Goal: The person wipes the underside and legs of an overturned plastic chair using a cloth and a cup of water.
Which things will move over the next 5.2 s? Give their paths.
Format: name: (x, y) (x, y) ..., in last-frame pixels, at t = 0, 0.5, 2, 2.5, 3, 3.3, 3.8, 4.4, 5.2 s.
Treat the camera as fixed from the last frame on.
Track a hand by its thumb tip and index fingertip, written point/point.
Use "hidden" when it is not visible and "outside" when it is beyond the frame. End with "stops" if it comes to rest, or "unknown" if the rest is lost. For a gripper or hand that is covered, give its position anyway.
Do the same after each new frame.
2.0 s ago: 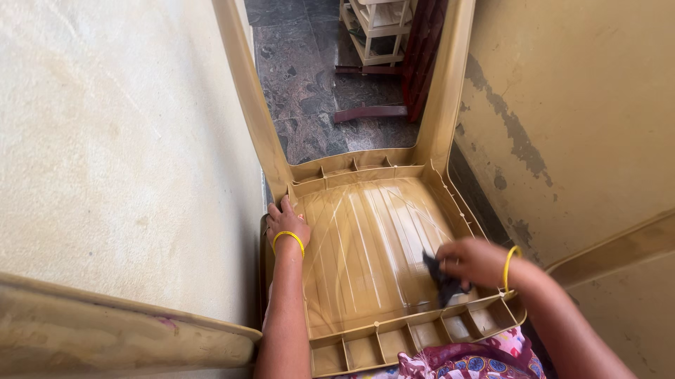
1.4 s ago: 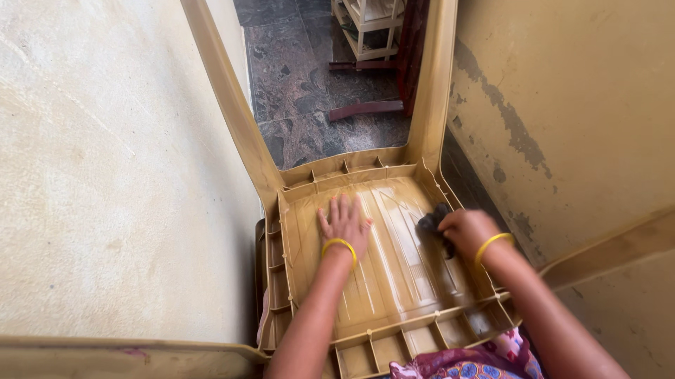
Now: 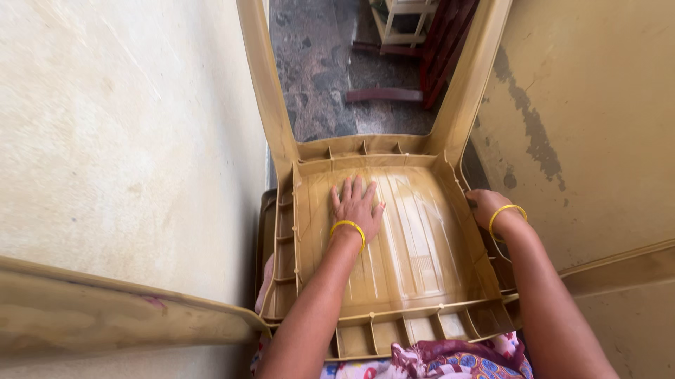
black cloth: (471, 204) (489, 245) (328, 189) (387, 282) (419, 211) (327, 149) (306, 156) (342, 136) (377, 145)
left hand: (382, 205)/(372, 182) (382, 206)/(372, 183) (282, 173)/(282, 165) (290, 174)/(286, 164) (358, 206)/(341, 184) stops
right hand: (476, 210)/(469, 196) (496, 246)/(481, 232) (342, 204)/(327, 196) (403, 293)/(403, 302) (436, 208)/(426, 213) (344, 155)/(332, 149) (302, 168)/(312, 167) (339, 119)/(345, 130) (374, 152)/(376, 146)

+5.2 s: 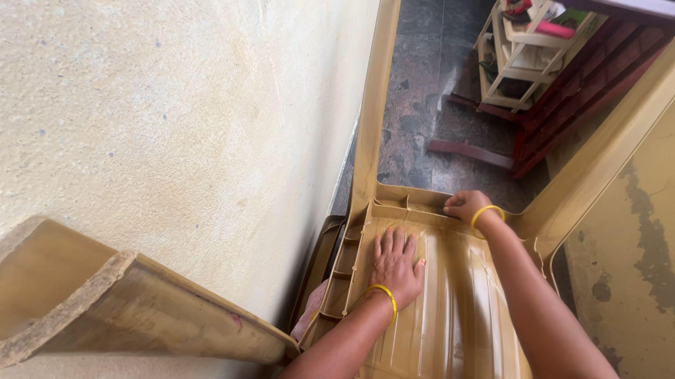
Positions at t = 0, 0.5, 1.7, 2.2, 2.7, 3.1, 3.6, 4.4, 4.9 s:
black cloth: (451, 204) hidden (505, 222) (458, 255) (511, 210) (563, 167) (641, 101) (550, 215) (491, 243)
right hand: (446, 211)/(449, 205) (479, 218)/(484, 213) (529, 201)/(527, 208) (471, 253)/(463, 237) (542, 196)/(539, 180) (639, 128)/(646, 99) (659, 110)/(654, 96) (563, 218)/(559, 202) (505, 241)/(503, 231)

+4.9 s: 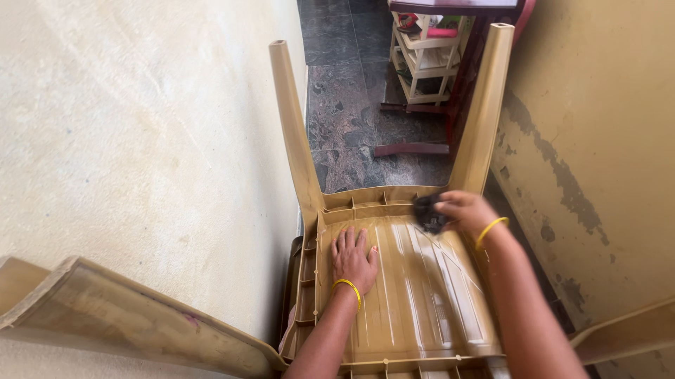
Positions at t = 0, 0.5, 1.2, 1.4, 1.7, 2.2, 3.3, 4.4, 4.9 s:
black cloth: (429, 213) (400, 246) (339, 214) (327, 196) (303, 75) (294, 124) (309, 233) (333, 218) (336, 283)
left hand: (374, 249)/(362, 229) (375, 252)/(368, 229) (337, 212)/(337, 210) (322, 183)/(320, 185) (288, 70)/(292, 65) (283, 132)/(286, 127) (313, 244)/(313, 236) (335, 234)/(338, 229) (339, 306)/(333, 305)
right hand: (442, 208)/(439, 200) (455, 213)/(451, 207) (438, 223)/(435, 220) (433, 227)/(431, 223) (432, 226)/(430, 223) (432, 227)/(430, 222) (433, 229)/(432, 224) (432, 228)/(431, 223) (438, 227)/(437, 223)

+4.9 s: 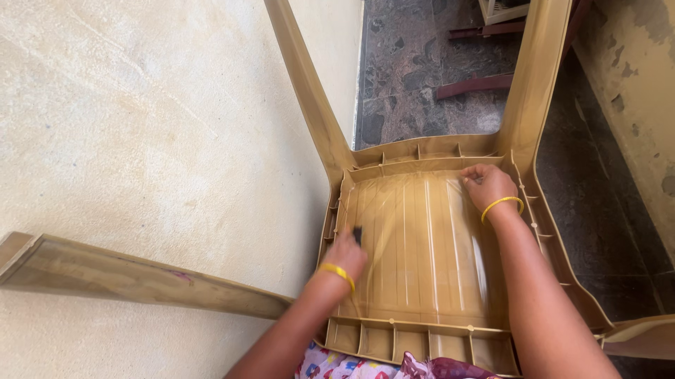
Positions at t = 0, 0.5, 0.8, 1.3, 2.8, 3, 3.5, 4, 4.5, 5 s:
black cloth: (356, 236) (372, 240) (353, 175) (439, 177) (484, 302) (378, 293) (439, 252) (372, 280) (453, 165) (363, 252)
left hand: (356, 257)/(352, 256) (350, 240)/(352, 232) (363, 191)/(352, 175) (426, 203)/(423, 173) (340, 198)/(314, 180) (342, 195)/(316, 177) (342, 197)/(317, 178) (345, 196)/(319, 177) (344, 192)/(319, 178) (342, 187)/(320, 177)
right hand: (465, 181)/(465, 176) (458, 181)/(459, 176) (454, 176)/(454, 171) (460, 168)/(460, 163) (476, 298)/(474, 297) (374, 289)/(380, 286) (485, 240)/(482, 225) (392, 277)/(382, 268) (439, 185)/(445, 176) (385, 283)/(370, 276)

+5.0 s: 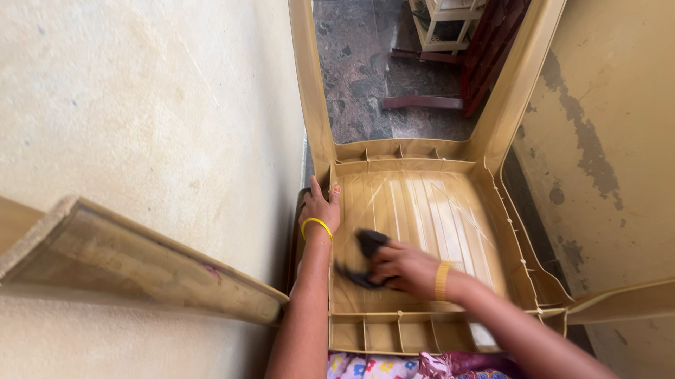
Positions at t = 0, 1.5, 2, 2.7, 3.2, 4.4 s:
black cloth: (367, 256) (462, 176) (483, 239) (474, 213) (353, 279) (408, 211)
right hand: (394, 288)/(379, 280) (458, 191)/(467, 188) (499, 270)/(496, 267) (474, 234)/(469, 214) (365, 297)/(359, 291) (398, 241)/(385, 221)

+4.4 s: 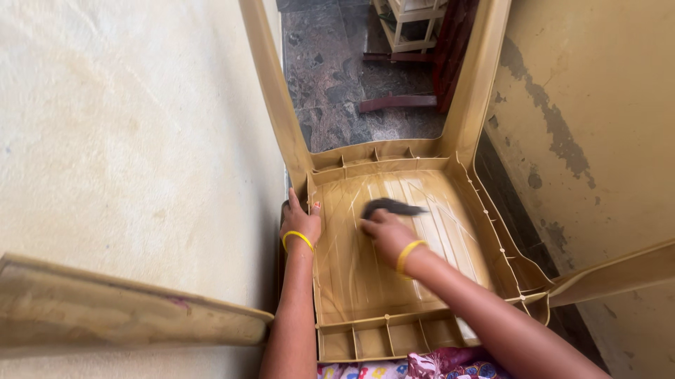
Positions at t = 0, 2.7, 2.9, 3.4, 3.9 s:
black cloth: (388, 207) (436, 260) (379, 272) (339, 201) (430, 266)
white plastic mug: hidden outside outside (421, 249) (436, 256)
left hand: (316, 204)/(287, 189) (418, 279)/(431, 258) (364, 274)/(372, 261) (351, 214)/(333, 186) (430, 252)/(437, 247)
right hand: (381, 238)/(366, 220) outside outside (458, 338)/(464, 282) (483, 328)/(480, 279)

